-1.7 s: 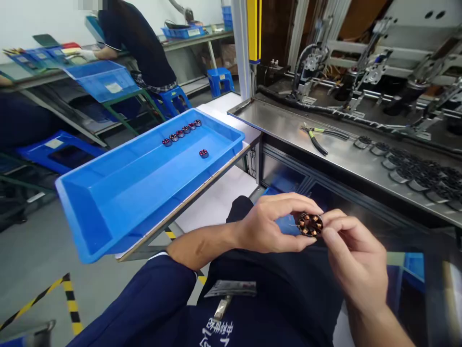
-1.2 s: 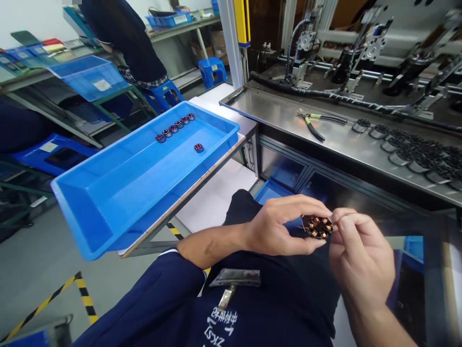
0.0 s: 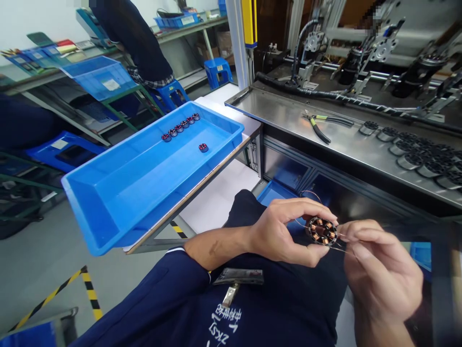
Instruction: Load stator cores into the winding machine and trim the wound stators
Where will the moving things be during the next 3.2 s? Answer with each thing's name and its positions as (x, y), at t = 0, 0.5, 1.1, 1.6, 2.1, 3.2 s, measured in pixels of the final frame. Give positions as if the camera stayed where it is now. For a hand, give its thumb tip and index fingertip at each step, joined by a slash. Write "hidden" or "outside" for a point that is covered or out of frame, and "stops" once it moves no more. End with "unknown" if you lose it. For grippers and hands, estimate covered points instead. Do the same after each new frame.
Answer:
copper-wound stator: (322, 231) (329, 236) (338, 249) (343, 239) (340, 229) (343, 234)
left hand: (327, 249)/(339, 228) (334, 251)/(346, 227) (350, 283)/(355, 248) (358, 270)/(361, 230) (351, 260)/(348, 219) (349, 256)/(334, 224)
right hand: (351, 245)/(353, 237) (337, 256)/(343, 259) (338, 266)/(352, 257) (348, 251)/(350, 260) (355, 238)/(352, 240) (356, 244)/(357, 249)

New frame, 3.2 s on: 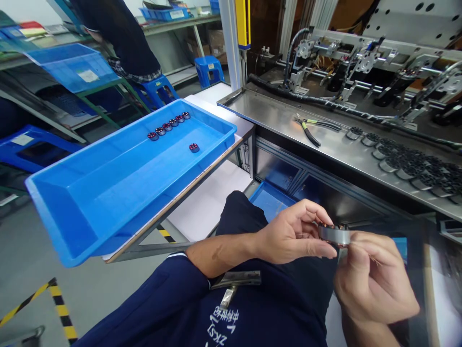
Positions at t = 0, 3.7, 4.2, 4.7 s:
copper-wound stator: (334, 235) (338, 227) (337, 217) (349, 243)
left hand: (340, 256)/(326, 226) (347, 256)/(341, 211) (343, 239)/(330, 213) (346, 270)/(345, 239)

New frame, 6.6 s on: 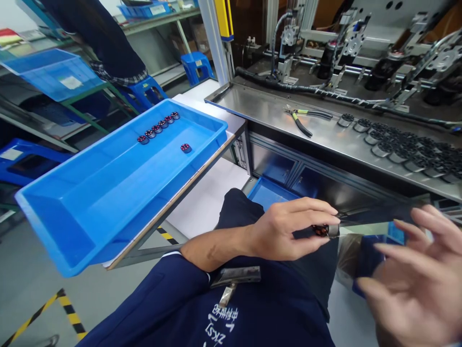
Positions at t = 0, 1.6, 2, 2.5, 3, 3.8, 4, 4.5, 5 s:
copper-wound stator: (326, 230) (266, 187) (298, 192) (304, 202) (302, 206) (304, 211) (305, 212) stops
green and black cutting pliers: (301, 117) (332, 131) (319, 236) (318, 237) (318, 239) (318, 237) (319, 235) (320, 236) (335, 245)
left hand: (331, 241)/(342, 230) (271, 185)/(276, 178) (304, 205)/(306, 183) (312, 217)/(313, 194) (309, 214)/(311, 199) (311, 218)/(314, 209) (310, 220)/(314, 211) (312, 224)/(316, 214) (309, 232)/(317, 205)
right hand: (333, 257)/(349, 249) (335, 137)/(321, 142) (305, 255)/(310, 227) (307, 253)/(313, 226) (311, 254)/(315, 228) (312, 251)/(318, 229) (313, 249)/(319, 224) (313, 250)/(320, 224) (330, 265)/(330, 235)

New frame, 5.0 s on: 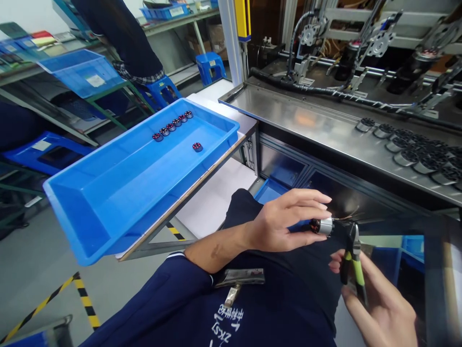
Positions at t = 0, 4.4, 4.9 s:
green and black cutting pliers: (353, 260) (277, 107) (277, 107)
left hand: (327, 244)/(338, 218) outside outside

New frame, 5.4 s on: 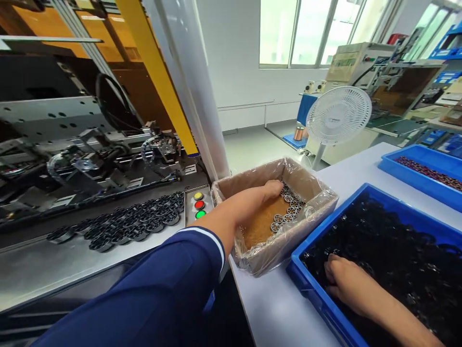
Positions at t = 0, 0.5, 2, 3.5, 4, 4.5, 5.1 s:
bare steel stator core: hidden (289, 176) outside outside outside outside outside
right hand: (336, 285)/(330, 285) (333, 268)/(328, 271) outside (344, 257)/(346, 256) unknown

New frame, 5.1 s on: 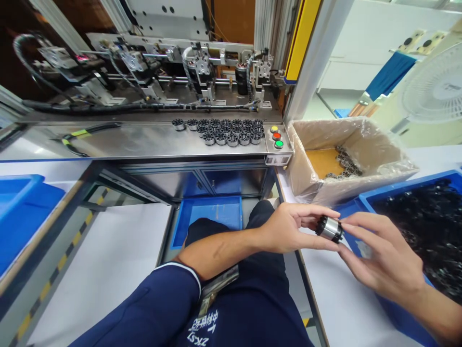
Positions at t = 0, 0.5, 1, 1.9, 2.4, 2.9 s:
left hand: (341, 267)/(342, 219) (350, 266)/(340, 223) (356, 262)/(347, 217) (347, 277)/(350, 226) (341, 266)/(343, 220) (339, 269)/(342, 225)
right hand: (335, 238)/(340, 222) (336, 241)/(341, 223) (338, 239)/(337, 235) (345, 246)/(344, 246) (337, 240)/(342, 225) (335, 241)/(340, 225)

